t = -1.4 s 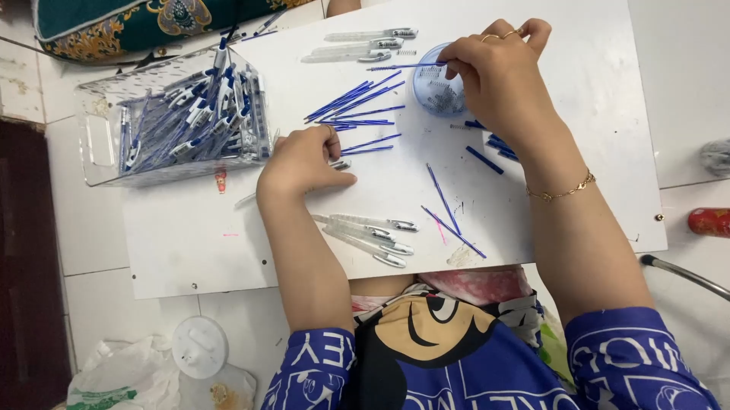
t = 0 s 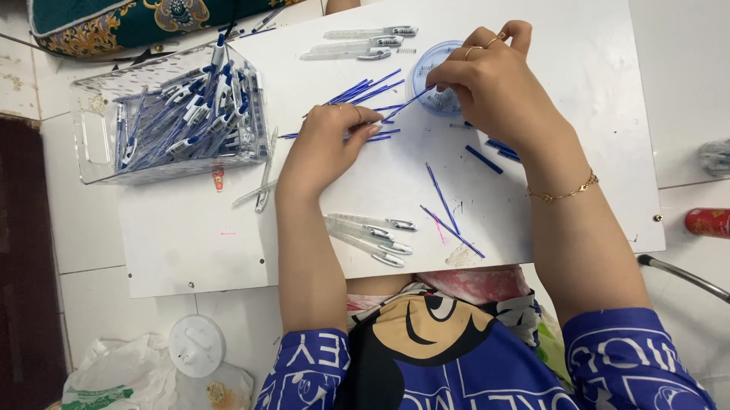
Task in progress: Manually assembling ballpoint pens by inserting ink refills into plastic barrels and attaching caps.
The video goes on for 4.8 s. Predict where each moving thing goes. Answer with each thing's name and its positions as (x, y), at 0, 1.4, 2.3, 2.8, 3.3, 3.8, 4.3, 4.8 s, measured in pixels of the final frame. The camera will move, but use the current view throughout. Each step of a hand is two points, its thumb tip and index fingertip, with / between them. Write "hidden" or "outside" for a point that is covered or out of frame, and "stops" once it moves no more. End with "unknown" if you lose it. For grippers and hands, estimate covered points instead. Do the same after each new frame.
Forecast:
clear pen barrel: (372, 123) hidden hidden hidden (394, 112) (410, 123) (282, 108) (213, 77)
dark blue pen plunger: hidden hidden (461, 72) (454, 76) (424, 98) hidden hidden hidden
left hand: (374, 131)/(380, 117) (385, 99)/(384, 97) (386, 96)/(386, 96) (389, 96)/(387, 98) (414, 117)/(406, 73) (418, 129)/(424, 88) (320, 80)/(323, 82) (234, 78)/(235, 78)
right hand: (449, 82)/(430, 85) (523, 92)/(512, 70) (478, 70)/(481, 58) (476, 73)/(472, 61) (446, 96)/(441, 86) (420, 133)/(432, 116) (424, 94)/(447, 76) (486, 57)/(489, 55)

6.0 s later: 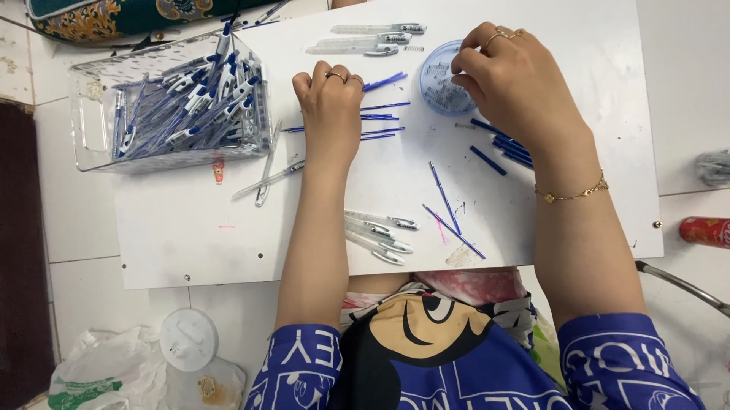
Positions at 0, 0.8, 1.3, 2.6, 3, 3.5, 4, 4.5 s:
blue ink refill: (382, 82) (373, 69) (359, 63) (386, 72) (385, 60) (366, 63) (398, 57) (436, 76)
small metal spring: hidden hidden (428, 73) (422, 75) (411, 93) (407, 102) (402, 110) hidden
dark blue pen plunger: hidden hidden hidden hidden hidden hidden (476, 119) (475, 50)
left hand: (353, 90)/(360, 87) (377, 71)/(363, 62) (357, 67)/(339, 56) (391, 81)/(383, 71) (413, 97)/(409, 85) (393, 83)/(391, 78) (407, 90)/(402, 84) (421, 122)/(420, 112)
right hand: (459, 66)/(462, 67) (448, 81)/(450, 77) (441, 71)/(449, 67) (436, 78)/(441, 75) (423, 108)/(427, 101) (476, 121)/(490, 105) (491, 131)/(488, 118) (477, 43)/(487, 36)

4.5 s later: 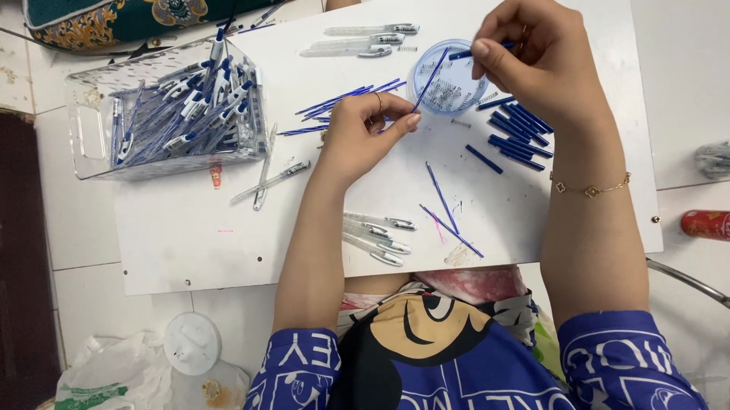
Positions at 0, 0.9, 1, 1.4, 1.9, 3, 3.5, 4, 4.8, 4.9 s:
blue ink refill: (431, 80) (436, 97) (428, 97) (429, 54) (450, 27) (453, 20) (446, 35) (438, 52) hidden hidden
small metal spring: hidden hidden hidden (393, 67) (417, 30) (420, 22) (410, 42) (405, 61) hidden hidden
dark blue pen plunger: (468, 54) (465, 72) (456, 75) (485, 36) (504, 22) (510, 18) (502, 26) (497, 34) (452, 71) (456, 67)
clear pen barrel: (375, 220) (375, 220) (375, 220) (375, 220) (375, 220) (393, 173) (383, 112) (355, 84) (400, 91) (403, 93)
left hand: (417, 125)/(416, 115) (412, 126)/(411, 116) (407, 123)/(407, 114) (348, 66)/(351, 48) (346, 117)/(344, 107) (400, 178)/(403, 150) (391, 115)/(383, 106) (355, 88)/(348, 82) (398, 93)/(396, 92) (406, 98)/(399, 94)
right hand: (470, 47)/(479, 39) (477, 52)/(470, 56) (468, 59)/(462, 61) (491, 19)/(485, 25) (512, 6)/(504, 13) (522, 1)/(515, 10) (513, 8)/(506, 17) (505, 13)/(499, 20) (441, 76)/(433, 64) (438, 81)/(426, 68)

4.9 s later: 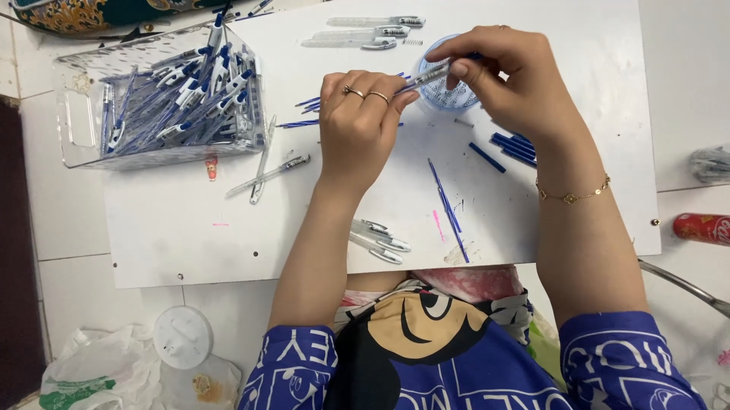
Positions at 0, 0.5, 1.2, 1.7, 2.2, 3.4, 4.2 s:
clear pen barrel: (411, 83) (413, 99) (170, 72) (201, 69) (199, 93) stops
left hand: (412, 89)/(406, 85) (418, 95)/(411, 95) (177, 70)/(174, 80) (193, 79)/(190, 61) (384, 101)/(400, 83) (381, 66)/(385, 56) (355, 59)/(342, 54)
right hand: (445, 72)/(434, 58) (438, 157)/(399, 85) (486, 58)/(476, 54) (463, 74)/(447, 61) (476, 66)/(471, 61) (456, 84)/(452, 74) (430, 93)/(427, 80)

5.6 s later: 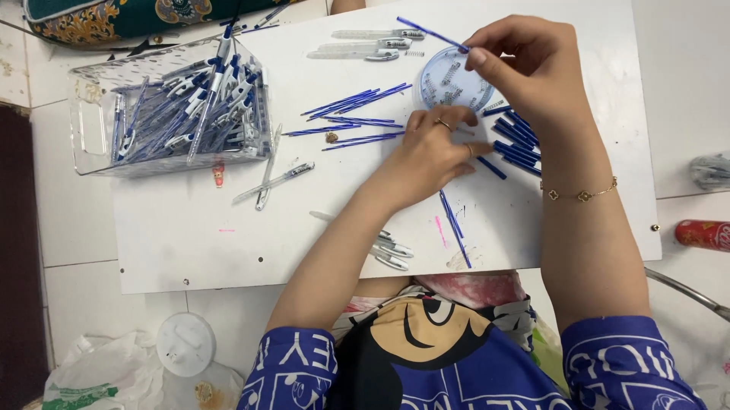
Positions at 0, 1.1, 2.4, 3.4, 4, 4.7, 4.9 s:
blue ink refill: (439, 36) (444, 77) (446, 80) (332, 28) (326, 34) (340, 31) (345, 29)
dark blue pen plunger: (489, 165) (391, 90) (406, 94) hidden hidden hidden hidden
clear pen barrel: (351, 228) hidden hidden hidden hidden (430, 121) (442, 108)
pair of clear pen barrels: (386, 252) (386, 252) (386, 252) (386, 252) (374, 207) (364, 168) (367, 161)
left hand: (465, 167)/(488, 151) (399, 97)/(402, 87) (411, 96)/(417, 86) (342, 62)/(345, 56) (337, 65)/(337, 60) (349, 65)/(350, 58) (355, 67)/(354, 61)
right hand: (466, 62)/(469, 48) (477, 65)/(476, 55) (460, 82)/(461, 70) (428, 100)/(416, 73) (345, 244)/(342, 210) (379, 165)/(385, 155) (392, 129)/(389, 122)

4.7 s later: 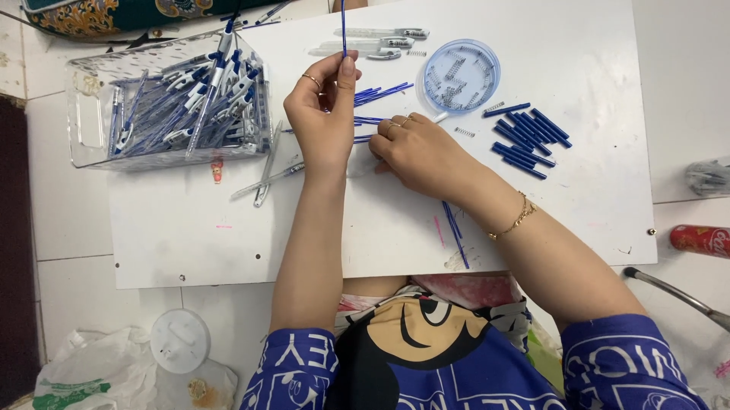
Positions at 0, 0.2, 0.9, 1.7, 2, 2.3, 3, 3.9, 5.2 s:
blue ink refill: (343, 27) (349, 26) (432, 82) (429, 74) hidden hidden hidden hidden hidden
clear pen barrel: (431, 121) (444, 108) (517, 32) (452, 55) (452, 50) (415, 82) (233, 101) (219, 85) hidden
pair of clear pen barrels: (365, 166) (368, 159) (401, 145) stops
left hand: (352, 62)/(353, 55) (358, 64)/(356, 58) (403, 115)/(403, 103) (402, 112)/(401, 100) (389, 83)/(379, 60) (384, 73)/(390, 54) (210, 98)/(225, 76) (199, 109)/(228, 71) (368, 116)/(371, 114)
right hand: (380, 164)/(386, 154) (394, 127)/(390, 121) (578, 7)/outside (473, 30)/(474, 33) (451, 41)/(458, 51) (421, 76)/(426, 86) (469, 33)/(430, 76) (458, 35)/(428, 78) (454, 70)/(450, 71)

